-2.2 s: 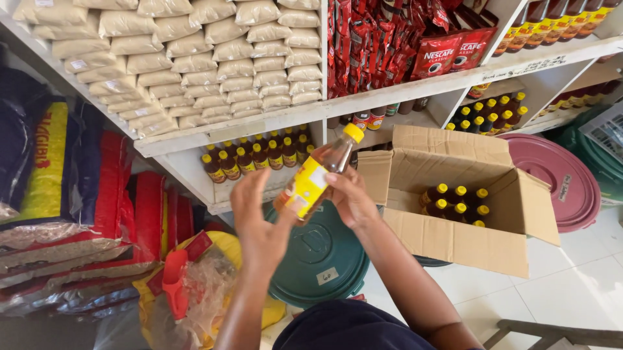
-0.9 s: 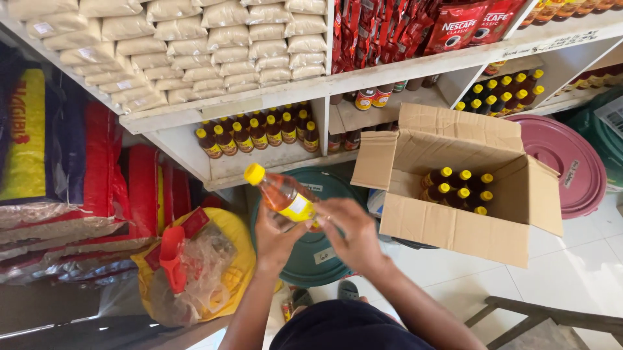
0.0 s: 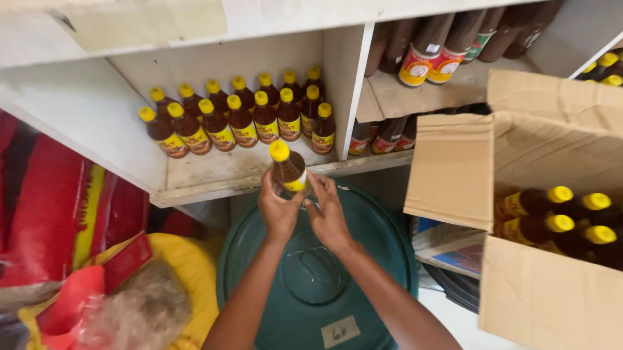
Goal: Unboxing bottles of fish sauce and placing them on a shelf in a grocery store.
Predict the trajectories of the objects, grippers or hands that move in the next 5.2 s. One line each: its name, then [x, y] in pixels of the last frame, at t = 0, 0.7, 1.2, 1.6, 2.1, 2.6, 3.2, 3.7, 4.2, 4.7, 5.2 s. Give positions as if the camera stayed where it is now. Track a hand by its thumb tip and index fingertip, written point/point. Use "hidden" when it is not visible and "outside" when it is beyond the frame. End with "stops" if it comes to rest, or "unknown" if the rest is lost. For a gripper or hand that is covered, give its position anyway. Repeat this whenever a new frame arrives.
yellow-capped fish sauce bottle: [289, 170] [287, 126] [290, 130] [291, 132] [310, 131] stops
yellow-capped fish sauce bottle: [531, 229] [531, 229] [531, 229] [531, 229] [531, 229] [531, 229] [543, 239] outside hidden hidden hidden
left hand: [304, 186]/[277, 166] [297, 144]/[275, 128] [299, 146]/[276, 132] [300, 147]/[277, 132] [324, 194]/[309, 175] [527, 280]/[516, 259] [559, 310]/[548, 289] [621, 335]/[605, 303] outside unknown
right hand: [308, 202]/[307, 171] [298, 159]/[299, 135] [301, 156]/[302, 140] [304, 160]/[304, 150] [335, 237]/[348, 205] outside [582, 234]/[589, 229] outside unknown

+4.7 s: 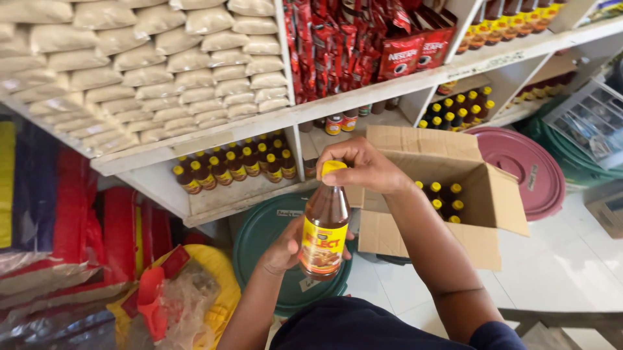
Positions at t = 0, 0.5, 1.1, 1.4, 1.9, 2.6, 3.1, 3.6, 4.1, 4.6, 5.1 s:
yellow-capped fish sauce bottle: [325, 226] [287, 214] [288, 204] [286, 214] [294, 214] [325, 225] [326, 208] [299, 197] [303, 223] [295, 234] [265, 206]
left hand: [290, 246]/[342, 211] [244, 226]/[302, 210] [293, 229]/[263, 190] [302, 241]/[254, 198] [284, 233]/[259, 213] [290, 213]/[333, 223] [309, 236]/[329, 218] [310, 229]/[285, 192] [314, 251]/[291, 220] [295, 248]/[284, 220] [272, 215]/[256, 202]
right hand: [326, 180]/[322, 178] [332, 207]/[330, 193] [304, 235]/[304, 203] [312, 217]/[314, 183] [311, 209]/[314, 187] [366, 194]/[356, 181] [353, 172]/[347, 155] [325, 211]/[321, 196] [317, 236]/[315, 218] [301, 247]/[302, 225] [271, 214]/[272, 198]

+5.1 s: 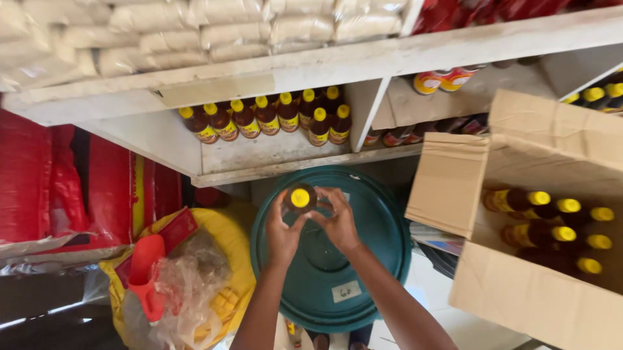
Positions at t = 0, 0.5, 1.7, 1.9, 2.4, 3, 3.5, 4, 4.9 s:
yellow-capped fish sauce bottle: [300, 199] [285, 139] [289, 126] [301, 128] stops
yellow-capped fish sauce bottle: [535, 235] [535, 235] [535, 235] [535, 235] [535, 235] [535, 235] [548, 236] [572, 237] outside
left hand: [307, 215]/[288, 191] [292, 152]/[278, 137] [295, 139]/[279, 124] [300, 142]/[280, 128] [345, 233]/[344, 221] [444, 299]/[444, 288] [417, 309]/[418, 296] [443, 325]/[443, 308] [350, 341]/[371, 308]
right hand: [308, 215]/[314, 191] [301, 157]/[303, 133] [297, 152]/[300, 133] [305, 164]/[311, 144] [359, 281]/[364, 253] [588, 249]/[595, 221] [548, 233]/[562, 222] [591, 238]/[597, 223] outside

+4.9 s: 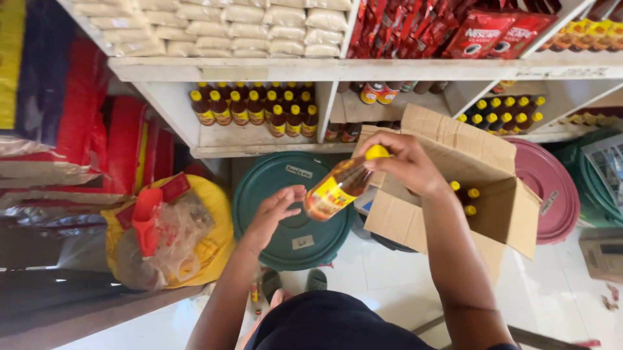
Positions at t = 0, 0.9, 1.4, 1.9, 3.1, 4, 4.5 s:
yellow-capped fish sauce bottle: [341, 186] [233, 211] [252, 195] [269, 195] [288, 214] [295, 188] [277, 179]
left hand: [289, 194]/[301, 190] [249, 248]/[233, 199] [253, 221]/[211, 182] [256, 225]/[236, 194] [266, 224]/[262, 192] [285, 216]/[282, 182] [288, 204]/[273, 179]
right hand: [367, 166]/[364, 157] [277, 155]/[263, 140] [268, 213]/[271, 178] [273, 204]/[280, 174] [302, 215]/[299, 175] [303, 204]/[303, 155] [286, 195]/[297, 185]

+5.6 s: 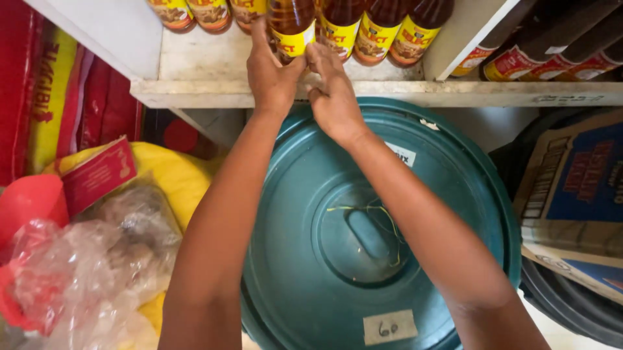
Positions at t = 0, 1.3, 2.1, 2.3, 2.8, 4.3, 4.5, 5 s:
yellow-capped fish sauce bottle: [291, 27] outside stops
left hand: [305, 51]/[268, 13] [325, 100]/[286, 55] outside outside outside unknown
right hand: [315, 91]/[311, 43] [349, 129]/[359, 86] outside outside outside unknown

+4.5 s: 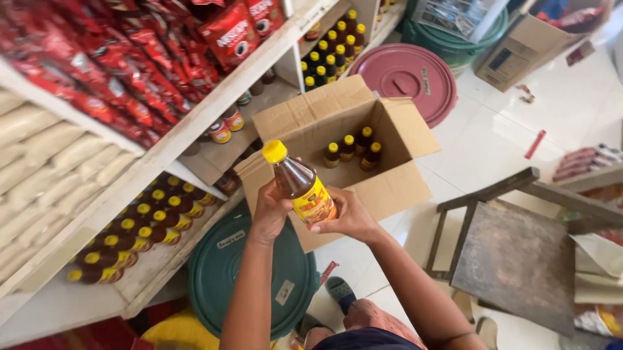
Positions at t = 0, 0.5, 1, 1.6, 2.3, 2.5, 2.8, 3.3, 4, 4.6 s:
yellow-capped fish sauce bottle: [301, 187] [235, 234] outside outside outside outside [222, 346] [209, 310] [225, 302] [195, 287]
left hand: [289, 205]/[298, 164] [207, 267]/[207, 222] outside/[153, 307] outside outside outside outside outside [245, 326]/[217, 315] [210, 285]/[185, 293]
right hand: [311, 231]/[308, 202] [246, 275]/[257, 236] outside/[190, 321] outside/[157, 347] [221, 347]/[195, 323] [233, 329]/[193, 312] [259, 303]/[201, 327] [227, 316]/[214, 274] [233, 317]/[230, 286] [206, 292]/[196, 271]

